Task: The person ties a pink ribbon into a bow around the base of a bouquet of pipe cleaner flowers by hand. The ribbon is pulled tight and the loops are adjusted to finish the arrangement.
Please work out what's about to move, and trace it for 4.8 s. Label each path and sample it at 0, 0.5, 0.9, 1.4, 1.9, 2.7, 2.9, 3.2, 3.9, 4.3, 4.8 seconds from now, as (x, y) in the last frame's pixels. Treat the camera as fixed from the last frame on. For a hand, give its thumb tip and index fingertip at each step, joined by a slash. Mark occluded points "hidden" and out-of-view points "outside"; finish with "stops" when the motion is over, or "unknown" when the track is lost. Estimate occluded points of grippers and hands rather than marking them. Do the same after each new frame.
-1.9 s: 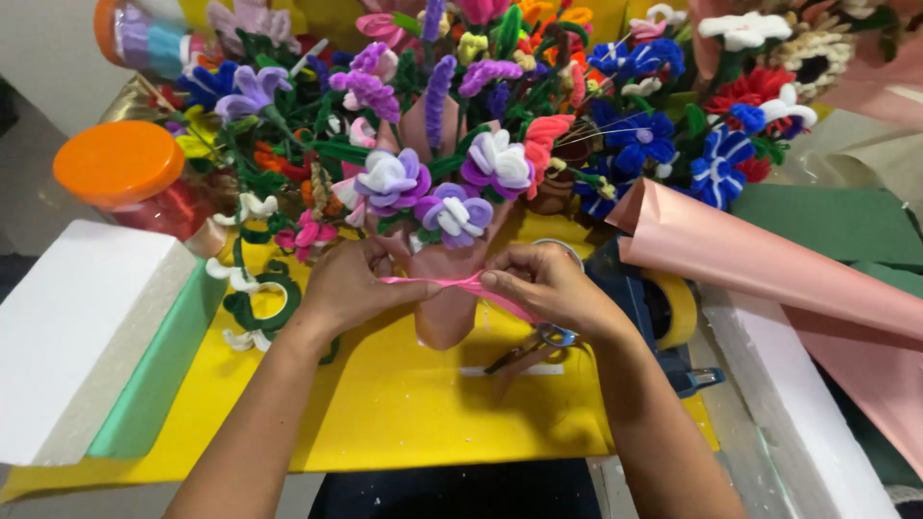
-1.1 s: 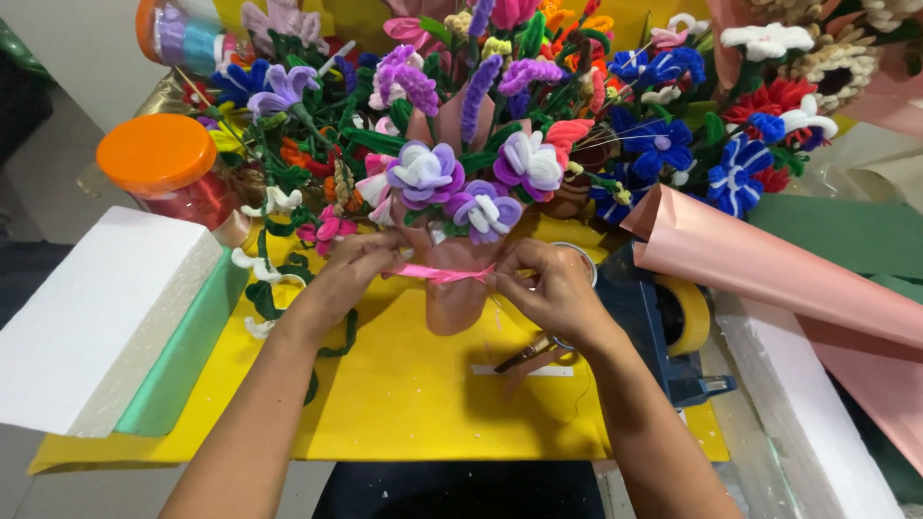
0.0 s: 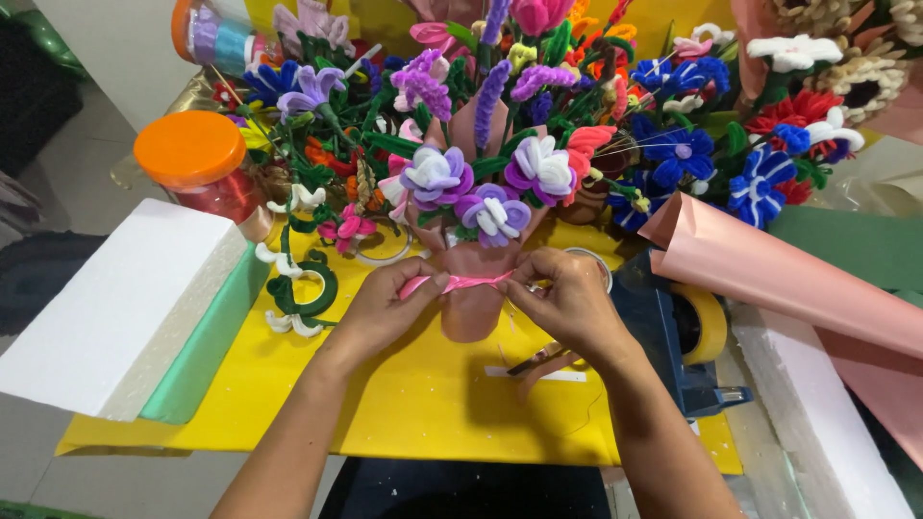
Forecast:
purple pipe cleaner flower bouquet in pink wrap: (476, 180) (481, 179) (481, 181) (485, 182) (487, 179) (467, 189) (468, 186) (494, 190) (482, 183) (486, 185) (495, 190)
pink ribbon: (461, 283) (458, 282) (470, 283) (480, 282) (475, 281) (478, 276) (479, 274) (477, 277) (477, 271) (472, 274) (491, 280)
left hand: (441, 278)/(444, 287) (427, 271)/(434, 274) (501, 278)/(457, 256) (499, 275)/(458, 259) (478, 282)/(436, 250) (458, 280)/(457, 284) (461, 275)/(455, 281) (453, 279)/(445, 285) (451, 271)/(446, 272) (446, 279)/(444, 284) (466, 298)/(471, 292)
right hand: (506, 287)/(512, 286) (510, 287)/(517, 286) (509, 288)/(516, 288) (509, 291)/(513, 285) (513, 288)/(506, 279) (525, 267)/(520, 271) stops

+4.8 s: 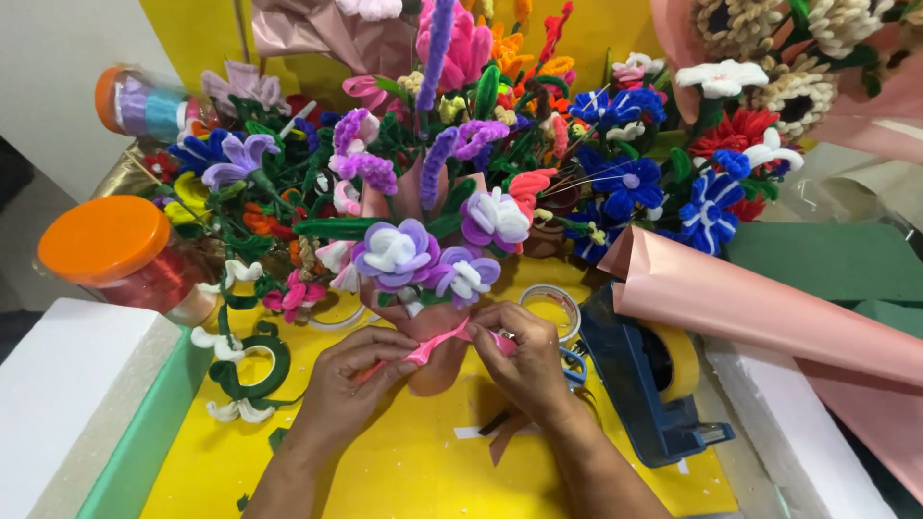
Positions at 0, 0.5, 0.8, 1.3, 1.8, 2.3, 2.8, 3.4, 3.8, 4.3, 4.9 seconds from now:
purple pipe cleaner flower bouquet in pink wrap: (436, 245) (427, 242) (428, 242) (416, 241) (416, 241) (413, 240) (412, 239) (400, 241) (397, 242) (400, 240) (393, 236)
pink ribbon: (441, 340) (448, 343) (452, 340) (457, 343) (457, 346) (448, 345) (447, 344) (451, 337) (446, 339) (457, 331) (443, 341)
left hand: (416, 365)/(421, 356) (430, 368)/(430, 376) (438, 358)/(442, 358) (428, 353)/(453, 334) (427, 350)/(441, 337) (416, 351)/(435, 347) (428, 347)/(433, 343) (440, 349)/(440, 318) (437, 343)/(428, 318) (449, 348)/(435, 318) (430, 347)/(427, 325)
right hand: (471, 326)/(470, 328) (472, 327)/(471, 331) (471, 327)/(471, 331) (467, 330)/(470, 333) (468, 330)/(470, 334) (468, 329)/(469, 334) (468, 329)/(470, 333) (467, 333)/(461, 330) (469, 327)/(452, 327) (456, 327)/(455, 318) (442, 353)/(453, 321)

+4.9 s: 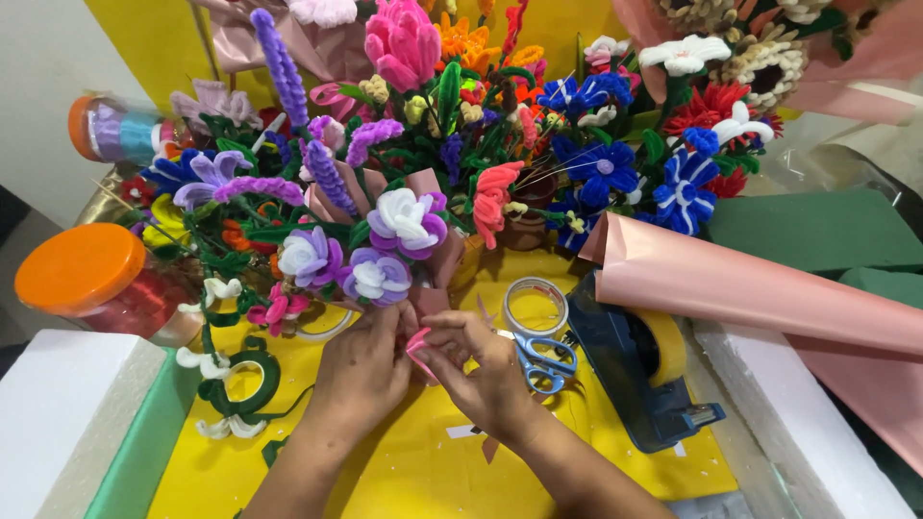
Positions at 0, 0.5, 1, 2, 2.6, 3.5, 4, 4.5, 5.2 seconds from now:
right hand: (416, 356)/(425, 323) (424, 351)/(430, 334) (431, 337)/(436, 333) (445, 325)/(442, 325) (438, 344)/(432, 313) (431, 346)/(430, 330) (434, 339)/(433, 343) (428, 343)/(427, 335) (429, 336)/(450, 319)

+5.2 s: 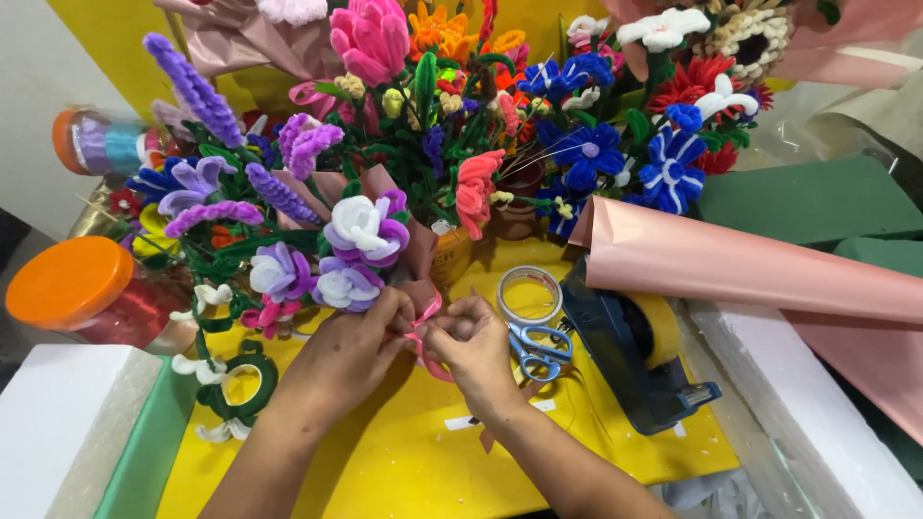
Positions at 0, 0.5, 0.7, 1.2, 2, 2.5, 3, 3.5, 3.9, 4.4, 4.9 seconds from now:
purple pipe cleaner flower bouquet in pink wrap: (332, 248) (329, 251) (326, 252) (329, 256) (370, 234) (359, 241) (363, 244) (374, 255) (372, 264) stops
pink ribbon: (421, 336) (419, 334) (415, 340) (418, 319) (371, 358) (376, 358) (358, 349) (370, 356) (381, 360) (386, 353) (397, 351)
left hand: (404, 346)/(402, 330) (404, 348)/(402, 322) (418, 357)/(402, 327) (415, 354)/(378, 366) (361, 363)/(315, 322) (350, 357)/(343, 364) (348, 349)/(349, 351) (347, 358)/(342, 363) (372, 365)/(362, 369) (364, 362)/(373, 365) (374, 362)/(385, 358)
right hand: (418, 331)/(440, 312) (430, 323)/(430, 321) (418, 330)/(426, 325) (427, 319)/(426, 292) (409, 361)/(415, 345) (408, 358)/(419, 342) (398, 344)/(398, 339) (429, 347)/(424, 349) (419, 352)/(422, 344) (400, 351)/(415, 356) (416, 350)/(419, 356)

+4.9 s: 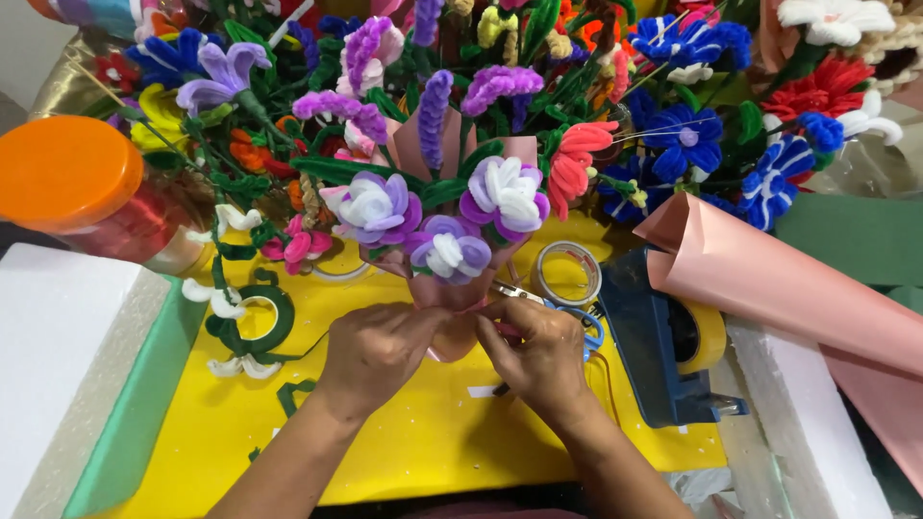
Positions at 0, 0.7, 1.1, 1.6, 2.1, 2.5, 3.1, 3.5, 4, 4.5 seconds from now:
purple pipe cleaner flower bouquet in pink wrap: (438, 211) (420, 205) (434, 197) (445, 197) (441, 199) (442, 199) (430, 201) (429, 202) (452, 206) (439, 206)
pink ribbon: (459, 313) (451, 307) (436, 329) (440, 325) (458, 311) (439, 319) (436, 305) (441, 315) (453, 325) (450, 320)
left hand: (431, 319)/(444, 318) (421, 305)/(433, 311) (415, 301)/(438, 294) (426, 311)/(437, 307) (420, 311)/(423, 319) (419, 311)/(418, 322) (416, 310)/(410, 318) (423, 316)/(419, 317) (420, 311)/(434, 312) (429, 307)/(425, 327)
right hand: (479, 316)/(483, 323) (468, 318)/(460, 306) (477, 311)/(461, 317) (474, 297)/(458, 299) (469, 303)/(463, 305) (470, 304)/(471, 313) (472, 299)/(476, 312) (482, 300)/(483, 316) (483, 331)/(470, 325) (485, 310)/(467, 307)

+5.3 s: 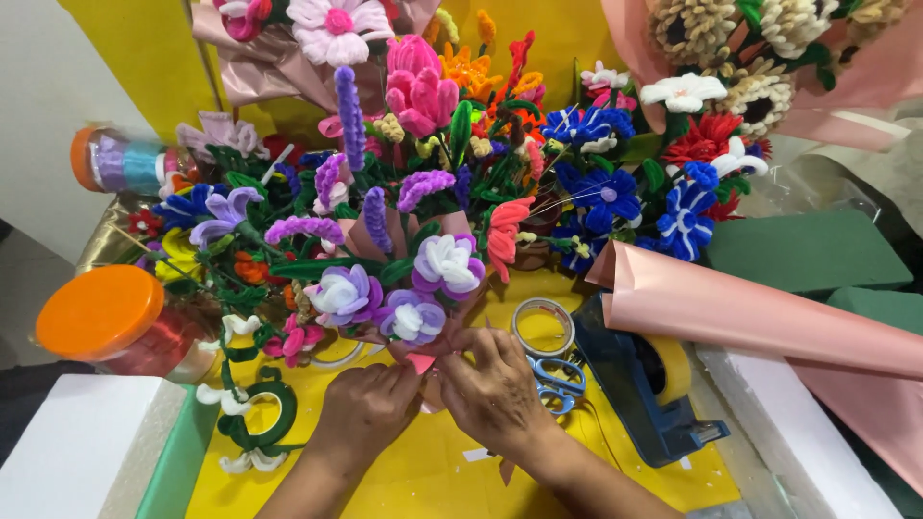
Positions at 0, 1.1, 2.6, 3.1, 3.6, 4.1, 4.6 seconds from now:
purple pipe cleaner flower bouquet in pink wrap: (395, 284) (389, 286) (383, 289) (386, 290) (390, 292) (360, 298) (429, 311)
pink ribbon: (423, 365) (436, 362) (442, 371) (444, 372) (447, 372) (452, 375) (454, 415)
left hand: (419, 370)/(404, 386) (413, 380)/(414, 377) (421, 365)/(411, 379) (417, 367)/(417, 375) (413, 373)/(421, 376) (409, 354)/(417, 361) (432, 393)/(426, 391)
right hand: (447, 368)/(449, 365) (447, 374)/(450, 374) (461, 374)/(463, 371) (455, 381)/(469, 393) (459, 406)/(475, 402) (470, 358)/(473, 332) (452, 379)/(450, 336)

